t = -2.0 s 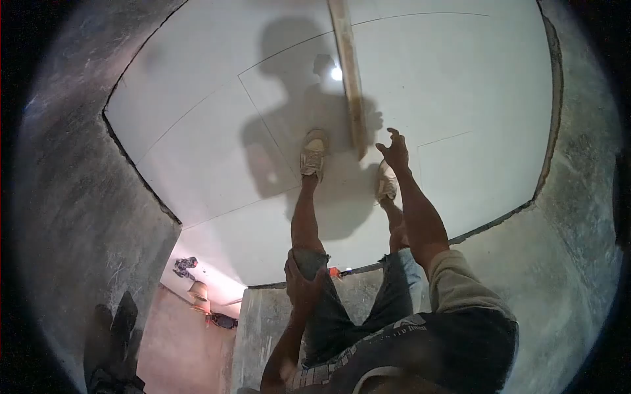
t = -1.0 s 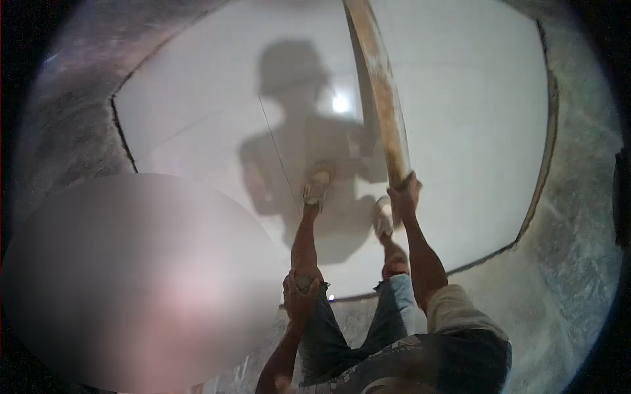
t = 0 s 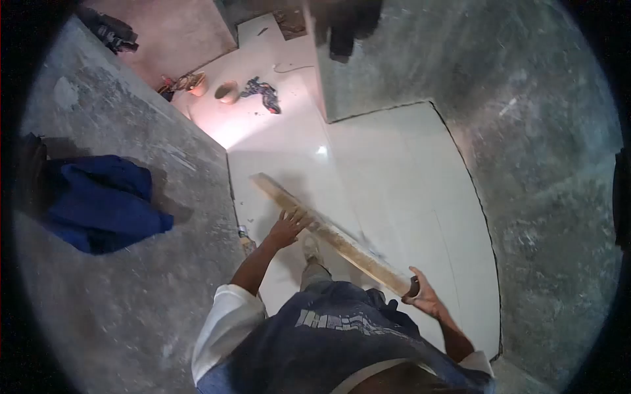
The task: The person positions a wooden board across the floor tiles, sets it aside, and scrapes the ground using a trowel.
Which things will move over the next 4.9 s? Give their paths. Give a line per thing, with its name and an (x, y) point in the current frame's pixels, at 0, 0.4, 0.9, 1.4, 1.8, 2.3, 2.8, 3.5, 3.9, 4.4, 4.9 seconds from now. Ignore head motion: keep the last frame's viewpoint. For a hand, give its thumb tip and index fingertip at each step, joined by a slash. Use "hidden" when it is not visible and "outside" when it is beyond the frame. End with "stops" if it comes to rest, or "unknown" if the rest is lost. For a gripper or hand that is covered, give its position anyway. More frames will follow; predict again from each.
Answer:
long wooden board: (330, 234) (263, 162) (226, 64) (207, 35) (226, 16) (233, 2) outside (279, 20) (282, 25) (284, 26) (278, 27)
left hand: (296, 238)/(311, 219) (229, 167)/(231, 156) (209, 80)/(210, 78) (195, 55)/(194, 54) (208, 36)/(208, 36) (216, 19)/(216, 19) (242, 8)/(242, 9) (268, 28)/(268, 28) (273, 31)/(273, 31) stops
right hand: (403, 303)/(413, 270) (357, 181)/(356, 152) (304, 78)/(301, 66) (273, 62)/(282, 62) (261, 34)/(263, 39) (256, 18)/(263, 19) (245, 16)/(254, 15) (270, 17)/(276, 14) (274, 17)/(279, 15) stops

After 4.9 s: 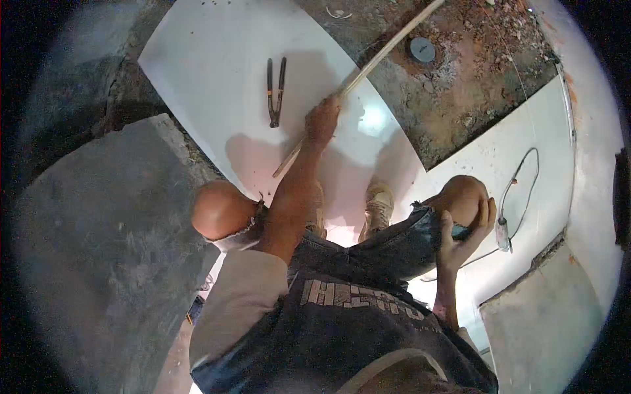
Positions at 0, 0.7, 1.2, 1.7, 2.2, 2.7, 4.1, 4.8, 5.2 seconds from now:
long wooden board: (361, 76) (369, 71) (378, 63) (387, 65) (387, 58) (393, 57) (379, 68) (388, 62) (386, 63)

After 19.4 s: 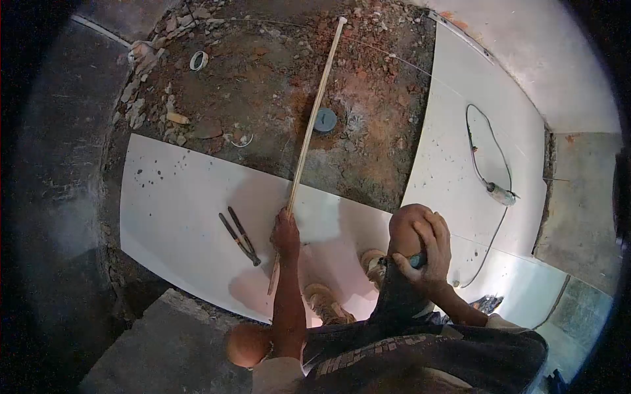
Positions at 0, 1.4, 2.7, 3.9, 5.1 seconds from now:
long wooden board: (303, 157) (302, 161) (336, 171) (216, 243) (228, 311)
left hand: (292, 216)/(284, 210) (292, 216)/(284, 208) (314, 225)/(308, 217) (254, 306)/(253, 308) (248, 296)/(251, 297)
right hand: (398, 255)/(417, 223) (400, 258)/(418, 225) (405, 264)/(425, 233) (408, 261)/(434, 225) (404, 268)/(423, 233)

